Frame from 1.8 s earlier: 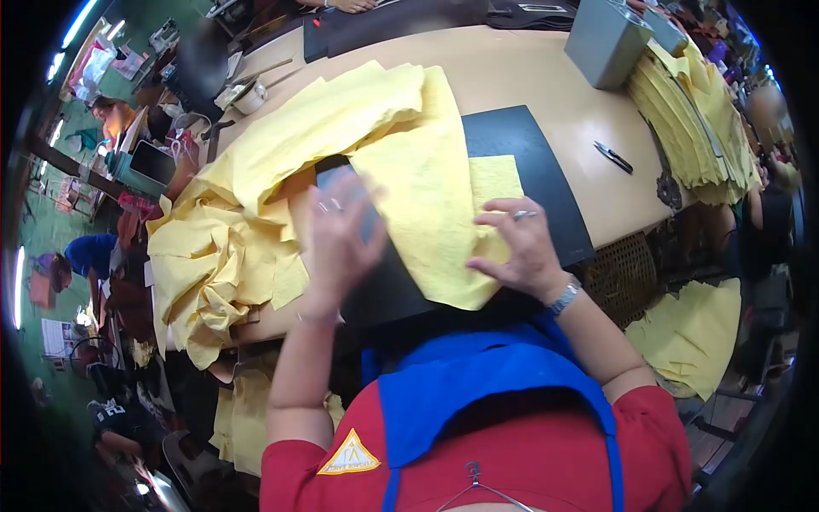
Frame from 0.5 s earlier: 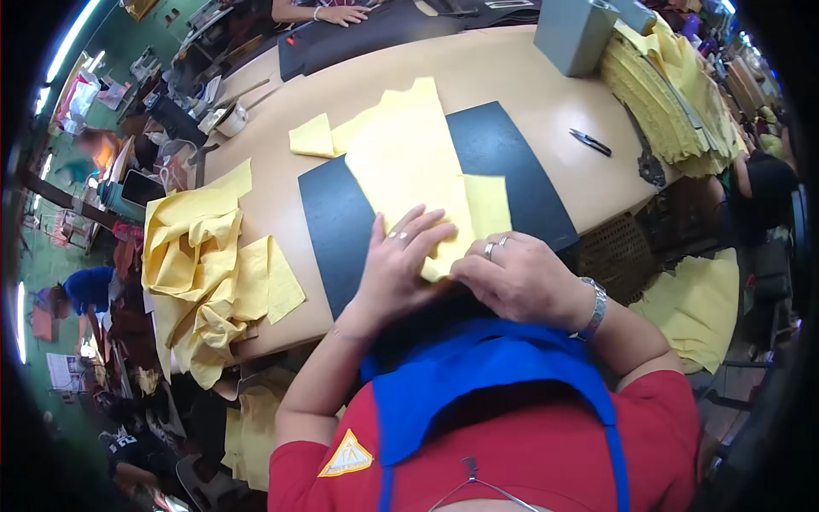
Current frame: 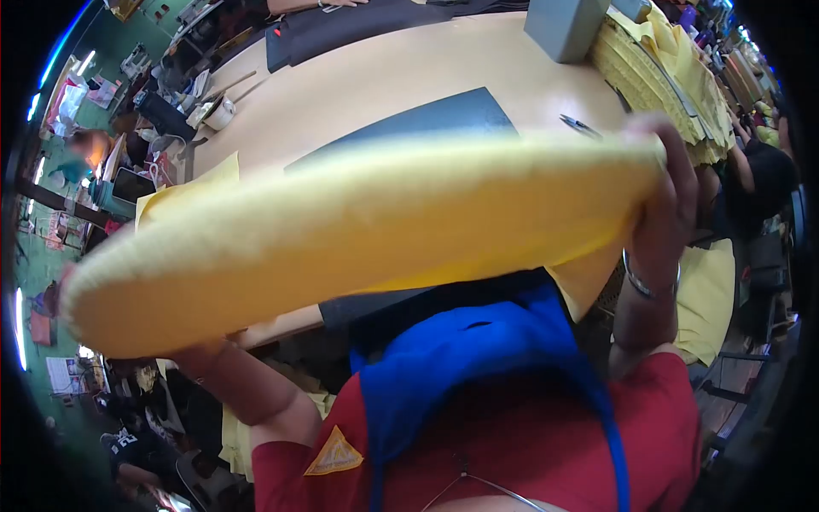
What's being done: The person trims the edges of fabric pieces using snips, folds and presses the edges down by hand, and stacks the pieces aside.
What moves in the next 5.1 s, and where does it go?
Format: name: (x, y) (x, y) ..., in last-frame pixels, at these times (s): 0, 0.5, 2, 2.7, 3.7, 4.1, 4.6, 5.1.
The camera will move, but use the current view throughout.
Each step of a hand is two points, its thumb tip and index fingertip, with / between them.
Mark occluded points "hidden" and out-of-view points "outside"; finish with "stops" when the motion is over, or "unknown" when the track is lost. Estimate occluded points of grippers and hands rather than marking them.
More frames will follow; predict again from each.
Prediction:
yellow fabric piece with U-shaped cutout: (371, 218) (416, 140) (393, 158) (371, 129) (332, 165) (332, 165) (341, 165) (343, 165)
black thread snips: (580, 125) (580, 125) (580, 125) (580, 125) (553, 124) (365, 285) (367, 256) (371, 222)
left hand: (116, 240)/(103, 219) (360, 194)/(343, 151) (359, 231)/(329, 191) (262, 232)/(301, 208) (322, 224)/(287, 216) (332, 245)/(297, 241) (354, 242)/(346, 225) (341, 245)/(334, 228)
right hand: (633, 144)/(606, 128) (512, 144)/(515, 123) (559, 117)/(551, 121) (302, 308)/(311, 286) (544, 126)/(545, 122) (385, 286)/(386, 268) (390, 236)/(393, 244) (381, 200)/(376, 224)

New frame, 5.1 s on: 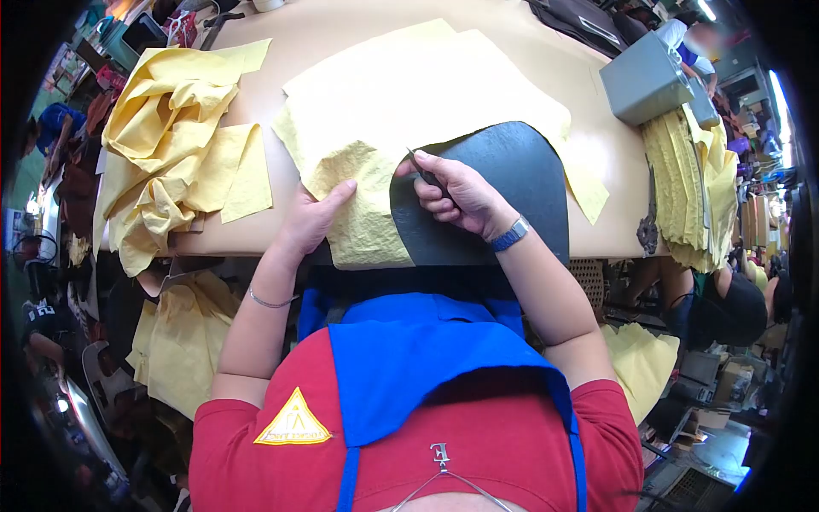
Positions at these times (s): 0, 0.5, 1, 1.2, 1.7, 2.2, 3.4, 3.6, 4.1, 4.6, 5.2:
yellow fabric piece with U-shaped cutout: (399, 100) (401, 98) (404, 97) (417, 94) (440, 95) (431, 76) (423, 74) (428, 77) (402, 98) (388, 128) (414, 203)
black thread snips: (425, 174) (422, 174) (427, 178) (435, 179) (470, 142) (526, 159) (517, 155) (521, 157) (640, 187) stops
right hand: (418, 154)/(399, 175) (420, 156)/(402, 179) (419, 161)/(404, 185) (422, 165)/(409, 188) (436, 138)/(433, 138) (512, 137)/(492, 144) (506, 134)/(488, 143) (514, 134)/(495, 143) (593, 150)/(602, 146) (543, 196)/(542, 178) (597, 140)/(601, 123)

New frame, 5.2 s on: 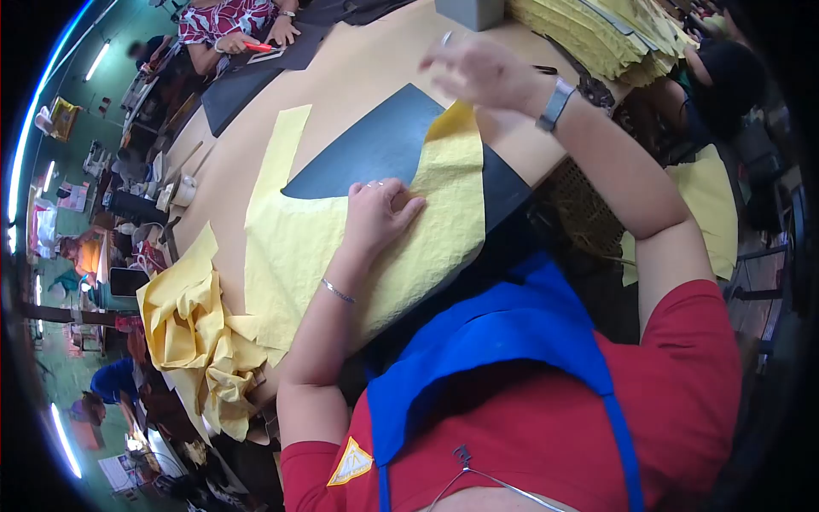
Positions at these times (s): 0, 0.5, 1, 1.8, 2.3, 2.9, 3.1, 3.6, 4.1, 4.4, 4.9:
yellow fabric piece with U-shaped cutout: (365, 262) (384, 256) (383, 257) (371, 262) (369, 266) (371, 250) (421, 216) (443, 215) (449, 221) (447, 231) (441, 220)
left hand: (421, 206)/(402, 197) (396, 203)/(397, 195) (388, 211)/(395, 202) (350, 209)/(353, 201) (349, 210)/(353, 201) (339, 259)/(327, 228) (422, 278)/(388, 229) (392, 209)/(385, 195) (388, 217)/(388, 209) (387, 221)/(386, 213) (373, 249)/(373, 238)
right hand: (441, 86)/(429, 72) (428, 182)/(421, 182) (432, 197)/(415, 188) (414, 206)/(391, 194) (404, 206)/(370, 196) (458, 155)/(457, 146) (424, 106)/(416, 94) (415, 177)/(404, 167) (418, 226)/(403, 183) (407, 226)/(395, 189) (409, 254)/(390, 204)

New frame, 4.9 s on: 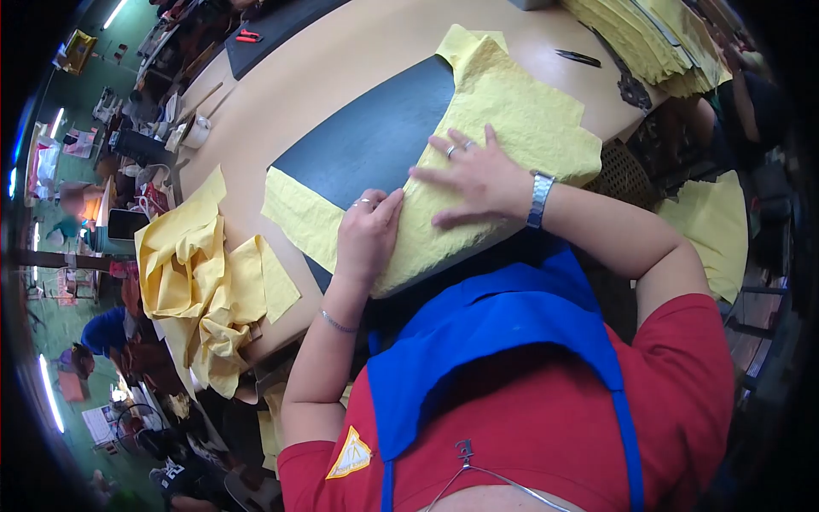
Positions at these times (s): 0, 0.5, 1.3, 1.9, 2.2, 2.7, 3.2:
yellow fabric piece with U-shaped cutout: (473, 186) (471, 175) (469, 180) (452, 182) (418, 213) (286, 367) (234, 507)
left hand: (398, 206)/(400, 194) (379, 218)/(379, 212) (345, 229)/(349, 227) (338, 227)/(340, 220) (344, 274)/(303, 269) (200, 467)/(197, 449) (208, 477)/(209, 489)
right hand: (436, 216)/(422, 161) (417, 234)/(400, 193) (411, 255)/(379, 209) (408, 259)/(374, 209) (413, 245)/(393, 192) (392, 181)/(376, 159) (400, 189)/(384, 171)

